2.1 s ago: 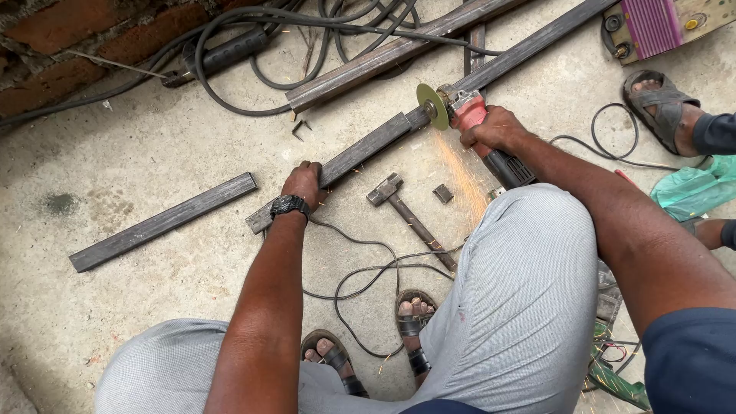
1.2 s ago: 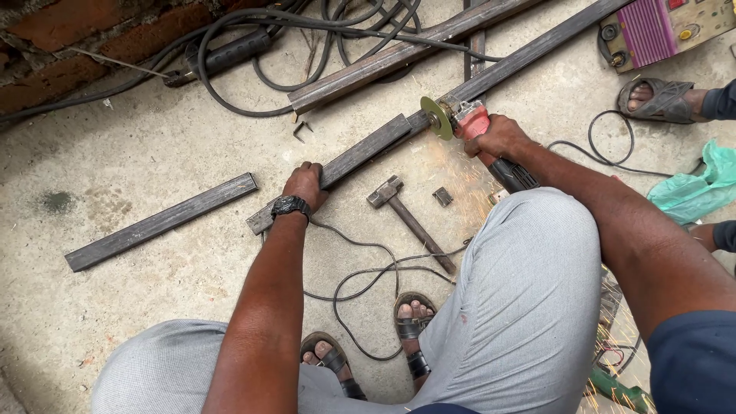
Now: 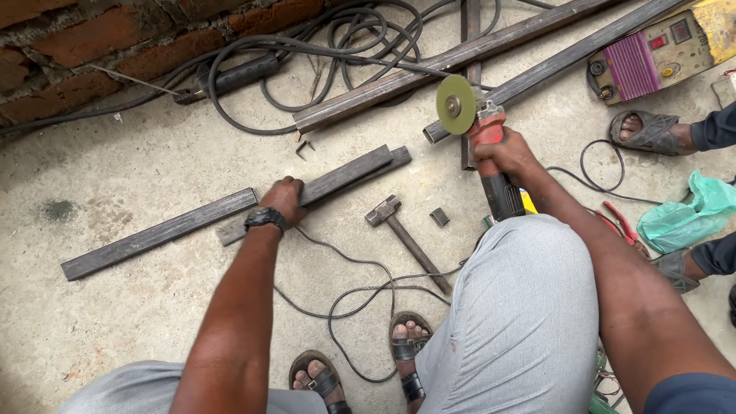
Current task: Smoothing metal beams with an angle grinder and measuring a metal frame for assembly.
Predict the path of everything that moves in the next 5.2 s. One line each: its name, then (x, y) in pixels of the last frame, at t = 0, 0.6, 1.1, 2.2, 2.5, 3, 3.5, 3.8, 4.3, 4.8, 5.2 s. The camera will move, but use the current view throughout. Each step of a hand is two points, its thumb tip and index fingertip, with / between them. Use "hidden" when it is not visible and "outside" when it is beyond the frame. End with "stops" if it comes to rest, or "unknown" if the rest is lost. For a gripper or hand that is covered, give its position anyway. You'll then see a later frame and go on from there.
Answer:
red angle grinder with green disc: (488, 144) (528, 189) (582, 289) (483, 215) (503, 216) (511, 211) (514, 213) (513, 213) (517, 198) (498, 159) (483, 166)
short square steel tube: (306, 194) (269, 166) (461, 115) (297, 220) (336, 192) (346, 186) (344, 186) (345, 185) (344, 187) stops
long square steel tube: (552, 67) (552, 67) (611, 49) (451, 192) (396, 186) (384, 186) (379, 190) (380, 187) (409, 164) (465, 102) (468, 99)
short square steel tube: (345, 184) (170, 224) stops
left hand: (302, 213)/(303, 196) (263, 193)/(252, 169) (460, 134)/(451, 111) (299, 239)/(287, 219) (334, 199)/(329, 186) (341, 191)/(340, 183) (339, 191)/(340, 182) (339, 190)/(339, 180) (336, 185)/(340, 183) (336, 203)/(332, 185) (336, 207)/(331, 186)
right hand: (477, 159)/(483, 141) (514, 194)/(522, 186) (565, 289)/(578, 277) (467, 223)/(475, 204) (486, 224)/(494, 200) (498, 218)/(504, 203) (500, 219)/(506, 207) (501, 216)/(508, 206) (503, 207)/(509, 187) (489, 177)/(501, 157) (476, 182)/(483, 164)

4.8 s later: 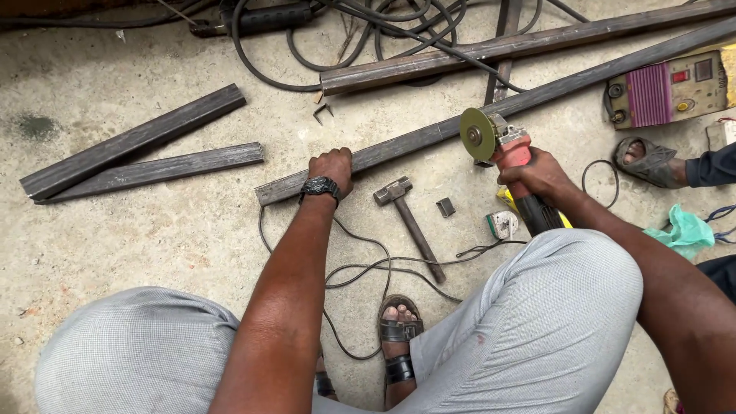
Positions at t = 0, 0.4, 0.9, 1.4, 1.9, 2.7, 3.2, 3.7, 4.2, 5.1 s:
red angle grinder with green disc: (514, 164) (498, 169) (488, 167) (482, 153) (485, 159) (484, 160) (482, 158) stops
short square steel tube: (348, 162) (348, 164) (348, 164) (346, 164) (347, 165) (349, 165) (346, 165) (325, 174) stops
long square steel tube: (529, 98) (517, 102) (512, 103) (503, 107) (504, 108) (501, 111) (500, 110) stops
left hand: (344, 180)/(342, 161) (343, 184)/(340, 162) (343, 186)/(341, 161) (341, 185)/(340, 161) (341, 187)/(339, 162) (341, 186)/(340, 162) (335, 187)/(334, 163) (317, 193)/(314, 170) stops
right hand: (504, 181)/(515, 164) (489, 183)/(496, 167) (481, 183)/(487, 169) (471, 169)/(482, 154) (475, 176)/(487, 162) (474, 177)/(487, 163) (472, 175)/(485, 160) stops

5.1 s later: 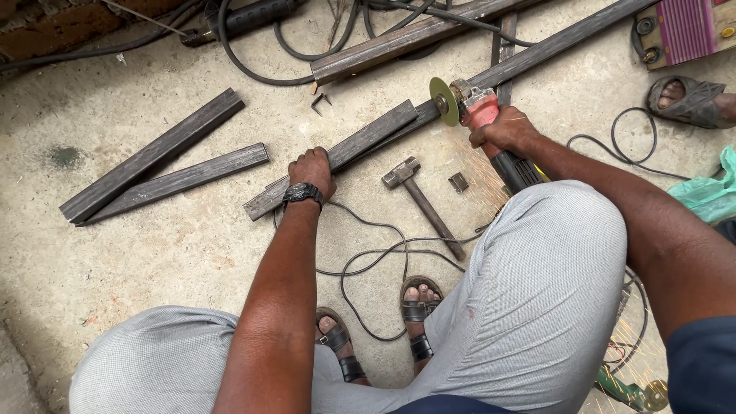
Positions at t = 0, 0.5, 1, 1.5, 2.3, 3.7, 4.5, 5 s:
red angle grinder with green disc: (485, 127) (486, 127) (486, 131) (484, 125) (544, 181) (530, 173) (549, 148) (553, 154)
short square steel tube: (331, 160) (332, 159) (332, 160) (331, 160) (328, 88) (295, 186) (325, 163) (320, 165)
long square steel tube: (500, 72) (501, 73) (500, 76) (503, 72) (550, 46) (442, 132) (417, 133) (413, 136)
left hand: (328, 183)/(316, 156) (331, 182)/(317, 156) (324, 180)/(316, 156) (328, 179)/(320, 154) (323, 121)/(306, 105) (292, 208)/(285, 187) (318, 170)/(318, 156) (313, 173)/(315, 159)
right hand: (475, 146)/(492, 130) (475, 148)/(491, 135) (478, 151)/(495, 135) (477, 143)/(495, 127) (529, 187)/(537, 174) (513, 185)/(521, 169) (539, 157)/(542, 140) (541, 159)/(547, 145)

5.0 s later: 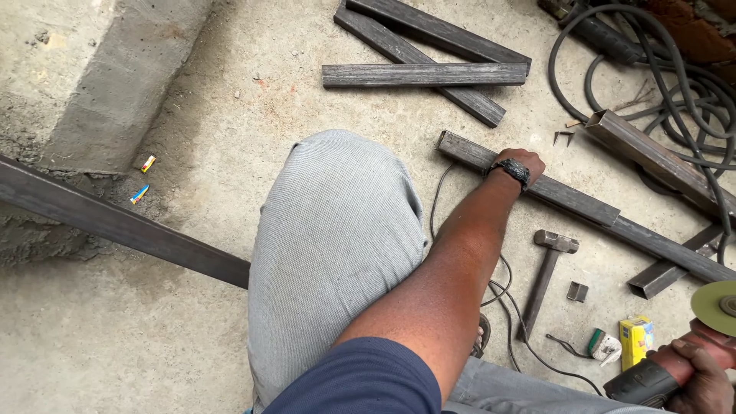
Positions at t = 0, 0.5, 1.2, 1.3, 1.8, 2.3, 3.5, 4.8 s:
red angle grinder with green disc: (688, 354) (726, 339) (654, 295) (649, 289) (638, 284) (642, 277) (632, 281) (629, 270)
short square steel tube: (528, 178) (524, 177) (530, 179) (531, 178) (530, 179) (529, 180) (508, 174) (503, 174)
long square steel tube: (655, 243) (678, 243) outside outside (735, 260) (729, 259) (724, 265) (713, 264)
left hand: (519, 178)/(527, 171) (517, 171)/(520, 172) (515, 185)/(527, 176) (515, 187)/(529, 176) (514, 187)/(530, 175) (513, 187)/(528, 176) (490, 180)/(503, 167) (486, 182)/(501, 165)
right hand: (678, 348)/(685, 343) (703, 341)/(722, 338) (640, 300)/(653, 293) (636, 293)/(643, 288) (624, 292)/(630, 286) (624, 281)/(635, 279) (613, 289)/(626, 293) (609, 278)/(623, 283)

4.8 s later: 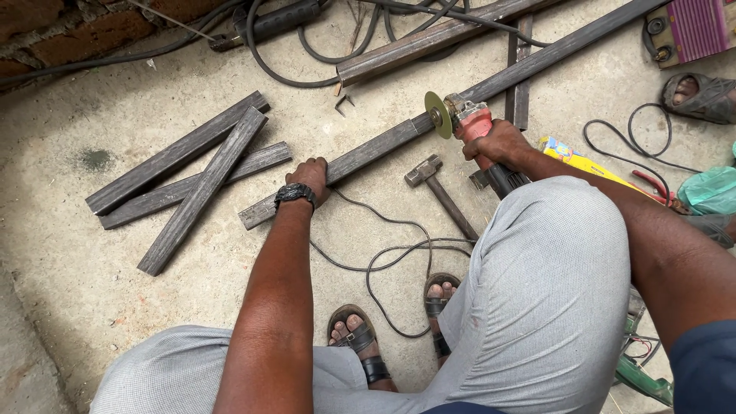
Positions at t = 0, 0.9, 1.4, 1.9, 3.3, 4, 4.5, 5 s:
red angle grinder with green disc: (476, 133) (477, 133) (477, 131) (476, 131) (552, 169) (599, 200) (535, 163) (561, 183)
short square steel tube: (329, 174) (331, 174) (331, 173) (331, 173) (386, 101) (450, 104) (383, 146) (410, 133)
long square steel tube: (504, 79) (508, 79) (509, 78) (508, 79) (567, 54) (562, 47) (482, 107) (496, 95)
left hand: (324, 194)/(322, 169) (325, 196)/(324, 167) (325, 195)/(325, 168) (326, 197)/(324, 168) (380, 131)/(368, 103) (440, 115)/(440, 100) (380, 153)/(377, 142) (407, 138)/(406, 128)
right hand: (468, 157)/(487, 143) (469, 157)/(483, 145) (469, 157)/(484, 146) (467, 156)/(484, 142) (537, 176)/(547, 163) (581, 206)/(591, 188) (520, 177)/(523, 153) (546, 191)/(552, 174)

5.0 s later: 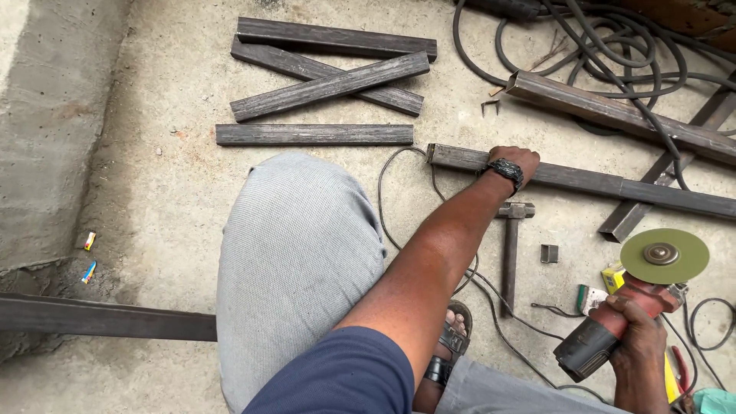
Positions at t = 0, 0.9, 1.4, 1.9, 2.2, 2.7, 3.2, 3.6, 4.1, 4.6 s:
red angle grinder with green disc: (631, 304) (633, 295) (682, 263) (651, 247) (648, 242) (652, 236) (652, 235) (647, 235) (642, 240) (639, 240)
short square steel tube: (526, 170) (526, 168) (520, 165) (520, 165) (520, 165) (521, 166) (518, 167) (493, 161) stops
long square steel tube: (638, 192) (638, 188) (717, 188) outside (727, 183) (730, 187) (728, 191) (734, 193) (723, 193) (722, 194)
left hand: (521, 173)/(525, 164) (516, 169)/(521, 165) (515, 166)/(520, 159) (506, 175)/(519, 158) (504, 179)/(520, 156) (505, 179)/(520, 156) (503, 175)/(518, 159) (480, 177)/(488, 154) (476, 171)/(488, 151) (476, 169)/(487, 152)
right hand: (615, 301)/(625, 292) (618, 293)/(628, 286) (661, 269)/(671, 261) (637, 254)/(646, 249) (636, 249)/(643, 242) (637, 242)/(647, 235) (637, 242)/(648, 234) (630, 243)/(644, 238) (626, 248)/(642, 243) (623, 248)/(638, 243)

